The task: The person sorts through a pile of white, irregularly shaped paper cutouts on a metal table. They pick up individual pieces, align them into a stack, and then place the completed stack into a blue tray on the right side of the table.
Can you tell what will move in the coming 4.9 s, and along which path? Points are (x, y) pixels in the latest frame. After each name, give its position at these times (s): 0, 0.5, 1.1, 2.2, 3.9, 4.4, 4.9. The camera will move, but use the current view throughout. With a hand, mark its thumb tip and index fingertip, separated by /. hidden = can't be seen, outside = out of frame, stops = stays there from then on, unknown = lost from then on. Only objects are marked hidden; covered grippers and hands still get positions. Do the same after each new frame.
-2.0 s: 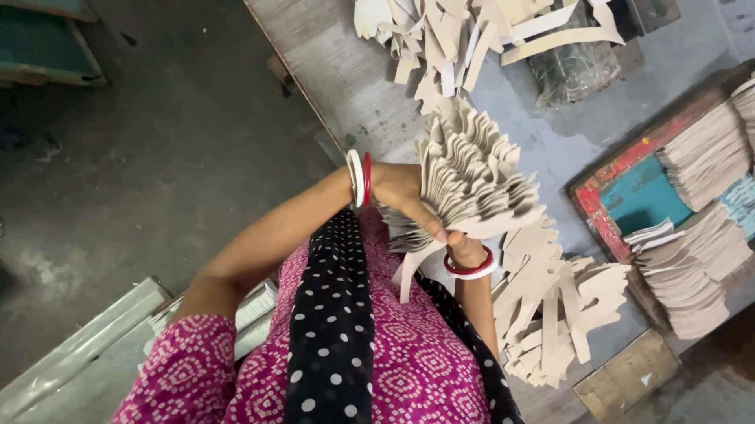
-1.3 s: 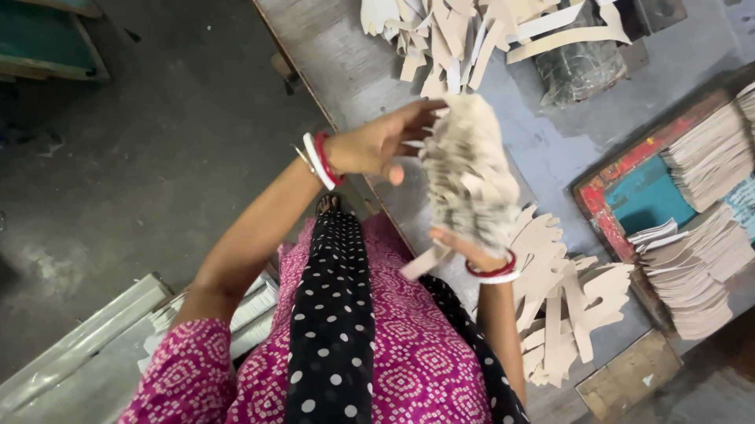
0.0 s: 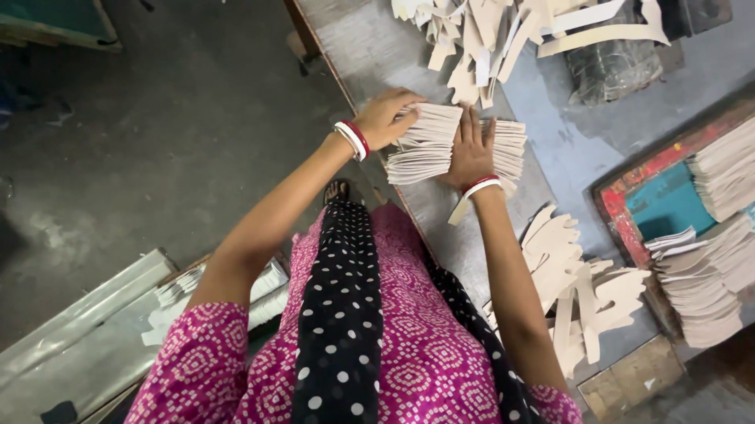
stack of off-white paper cutouts: (455, 147) (459, 139) (460, 153) (453, 147) (456, 117) (406, 125) (451, 146)
left hand: (419, 121)/(423, 102) (431, 149)/(436, 90) (447, 191)/(444, 119) (413, 180)/(428, 129) (446, 194)/(447, 140) (418, 148)/(402, 112) (451, 162)/(444, 121)
right hand: (428, 169)/(456, 110) (425, 166)/(449, 107) (434, 160)/(449, 125) (414, 176)/(434, 130) unknown

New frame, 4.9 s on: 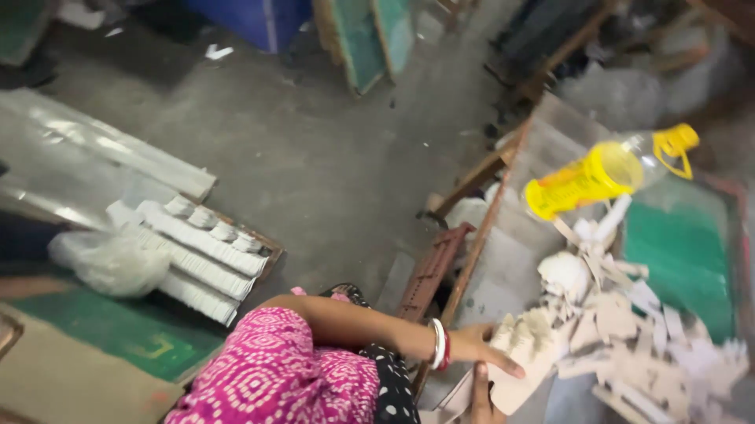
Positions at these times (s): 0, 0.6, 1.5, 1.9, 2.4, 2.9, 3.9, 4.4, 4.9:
stack of off-white paper cutouts: (517, 363) (509, 392) (515, 399) (509, 389) (513, 392) (512, 390) (520, 385) stops
left hand: (516, 371)/(525, 344) (480, 360)/(518, 335) (489, 366)/(527, 339) (518, 343)/(521, 339) (479, 378)/(527, 349) (485, 388)/(534, 356) (482, 357)/(517, 346) (486, 361)/(507, 347) (491, 358)/(509, 337)
right hand: (466, 417)/(488, 394) (472, 381)/(497, 370) (467, 369)/(513, 368) (470, 380)/(499, 363) (472, 371)/(516, 359) (470, 372)/(519, 361) (470, 359)/(517, 357) stops

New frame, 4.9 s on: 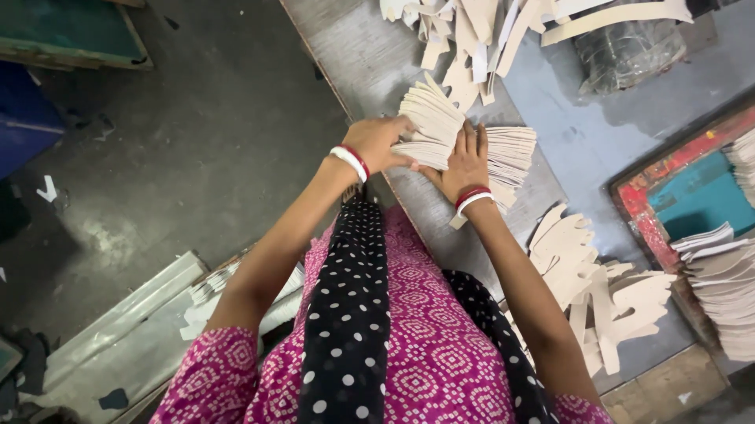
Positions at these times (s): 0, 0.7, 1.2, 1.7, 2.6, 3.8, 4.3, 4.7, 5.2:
left hand: (414, 161)/(409, 126) (416, 167)/(417, 133) (419, 167)/(413, 143) (430, 161)/(423, 124) (436, 181)/(438, 125) (442, 184)/(444, 122) (442, 179)/(452, 122) (439, 178)/(443, 122) (436, 178)/(443, 121)
right hand: (413, 167)/(441, 123) (418, 168)/(446, 121) (417, 167)/(443, 120) (421, 167)/(443, 125) (428, 172)/(451, 124) (441, 179)/(469, 130) (477, 192)/(503, 142) (492, 201)/(516, 149) (483, 207)/(512, 161)

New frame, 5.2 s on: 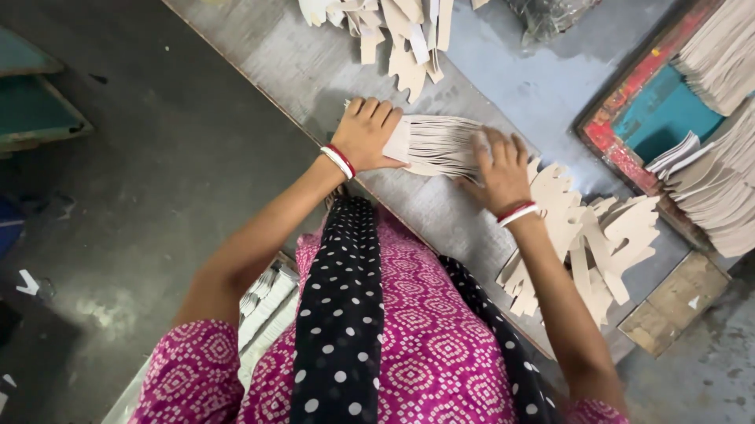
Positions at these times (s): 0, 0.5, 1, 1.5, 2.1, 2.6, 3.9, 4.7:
left hand: (406, 168)/(397, 111) (406, 166)/(398, 110) (404, 173)/(397, 112) (399, 163)/(396, 109) (399, 161)/(395, 109) (403, 162)/(396, 111) (389, 159)/(395, 99) (391, 156)/(399, 96)
right hand: (459, 185)/(474, 133) (446, 183)/(451, 164) (450, 176)/(457, 164) (451, 168)/(470, 146) (463, 173)/(453, 146) (459, 163)/(452, 85) (424, 170)/(457, 109) (446, 174)/(445, 152)

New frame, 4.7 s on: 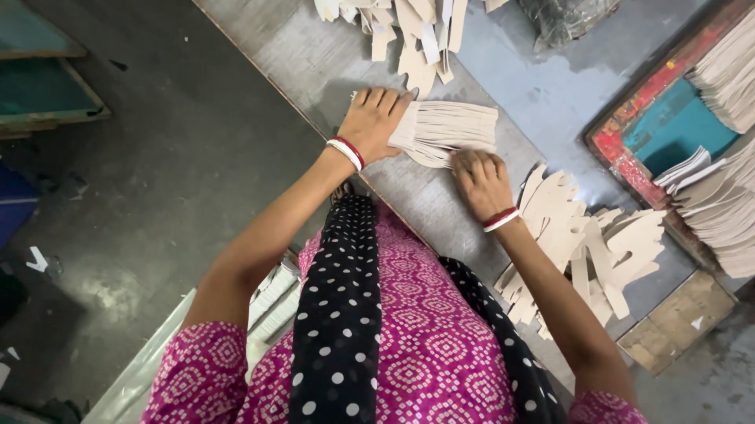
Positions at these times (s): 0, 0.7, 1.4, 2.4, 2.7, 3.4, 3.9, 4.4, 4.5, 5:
left hand: (399, 153)/(410, 92) (398, 152)/(411, 92) (400, 152)/(411, 91) (399, 150)/(409, 95) (399, 150)/(408, 96) (395, 157)/(401, 107) stops
right hand: (453, 174)/(454, 151) (454, 172)/(464, 146) (456, 176)/(470, 159) (463, 155)/(484, 105) (451, 147)/(458, 105) (425, 160)/(447, 105) (440, 162)/(462, 99) (446, 163)/(468, 115) (443, 162)/(463, 115) (448, 159)/(474, 113)

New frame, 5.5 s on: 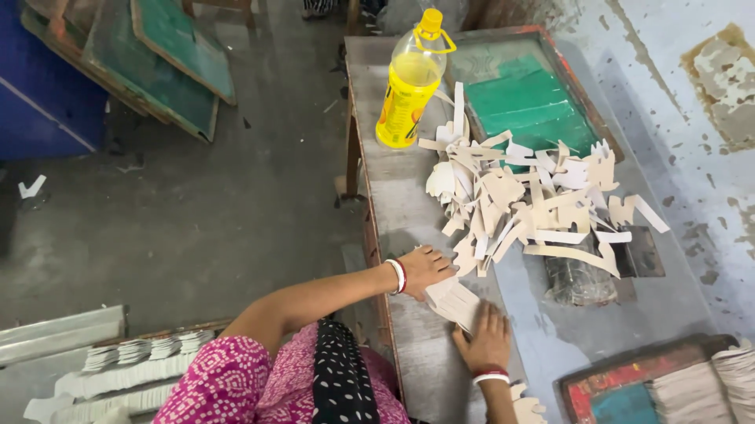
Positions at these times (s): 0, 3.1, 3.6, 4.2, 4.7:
stack of off-white paper cutouts: (453, 298) hidden hidden (458, 319) (458, 318)

